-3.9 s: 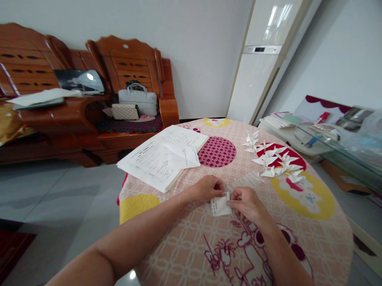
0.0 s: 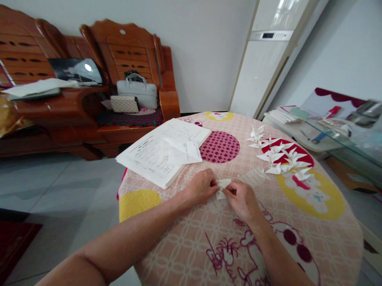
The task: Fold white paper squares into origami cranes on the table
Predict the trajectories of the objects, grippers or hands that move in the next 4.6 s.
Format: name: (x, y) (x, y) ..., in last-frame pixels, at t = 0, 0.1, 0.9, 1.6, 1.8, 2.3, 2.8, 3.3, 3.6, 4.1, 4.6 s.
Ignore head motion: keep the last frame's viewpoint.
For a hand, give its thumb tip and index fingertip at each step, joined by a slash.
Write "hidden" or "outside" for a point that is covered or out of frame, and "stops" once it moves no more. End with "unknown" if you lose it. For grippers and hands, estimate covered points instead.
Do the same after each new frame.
left hand: (217, 187)/(215, 190) (217, 187)/(215, 190) (217, 187)/(213, 188) (220, 188)/(227, 189) (219, 189)/(225, 192) (218, 189)/(224, 193) (218, 189)/(223, 194) (217, 190)/(227, 196) (217, 193)/(227, 199) stops
right hand: (225, 189)/(226, 196) (225, 190)/(226, 196) (225, 189)/(225, 195) (225, 189)/(225, 194) (230, 193)/(227, 196) (232, 195)/(230, 198) (233, 194)/(230, 198) (232, 194)/(229, 197) (233, 194)/(231, 197) (234, 195)/(234, 197) (230, 190)/(230, 193)

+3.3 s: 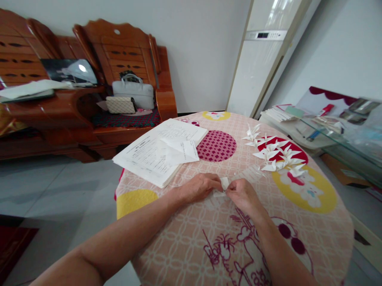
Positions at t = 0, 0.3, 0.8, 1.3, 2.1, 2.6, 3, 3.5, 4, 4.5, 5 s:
left hand: (214, 188)/(223, 194) (214, 191)/(224, 197) (216, 192)/(224, 197) (214, 191)/(223, 197) (212, 174)/(218, 170) (220, 184)/(222, 177) (224, 185)/(227, 174) (222, 181)/(228, 172) (222, 185)/(229, 174) (222, 181)/(224, 182) (213, 202)/(214, 201)
right hand: (229, 192)/(226, 195) (230, 192)/(228, 195) (231, 192)/(231, 195) (227, 188)/(227, 190) (227, 190)/(226, 192) (224, 190)/(228, 193) (225, 185)/(223, 188) (227, 186)/(223, 189) (226, 186)/(227, 193) (228, 185)/(227, 187) (221, 199)/(219, 202)

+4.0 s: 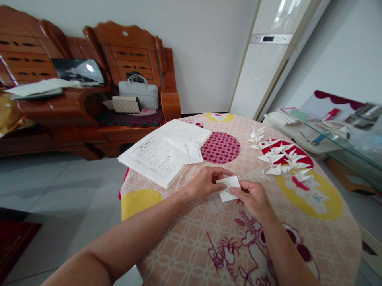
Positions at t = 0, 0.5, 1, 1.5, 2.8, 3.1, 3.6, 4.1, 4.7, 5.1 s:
small folded white paper square: (229, 188) (231, 187) (222, 191) (221, 191) (220, 191) (220, 191) (221, 192) stops
left hand: (227, 187)/(233, 176) (226, 183)/(229, 185) (217, 204)/(218, 203) (216, 194)/(218, 198) (210, 200)/(218, 205) (210, 200)/(218, 205) (211, 201)/(217, 208) (210, 201)/(217, 207) (213, 201)/(218, 205) (213, 204)/(223, 204)
right hand: (231, 188)/(231, 195) (232, 187)/(231, 190) (225, 201)/(223, 204) (225, 195)/(226, 204) (223, 194)/(225, 200) (223, 194)/(225, 200) (225, 192)/(230, 201) (231, 197)/(232, 203) stops

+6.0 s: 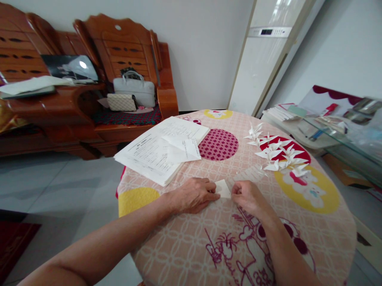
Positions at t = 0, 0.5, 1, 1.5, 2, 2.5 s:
small folded white paper square: (223, 189) (220, 188) (217, 189) (219, 187) (225, 186) (222, 181)
left hand: (213, 202)/(217, 201) (211, 201)/(217, 202) (205, 184)/(210, 185) (215, 192)/(215, 187) (222, 183)/(223, 178) (223, 181)/(224, 168)
right hand: (235, 197)/(234, 198) (225, 194)/(226, 195) (225, 195)/(226, 195) (224, 194)/(229, 194) (225, 189)/(229, 196) (225, 184)/(226, 192)

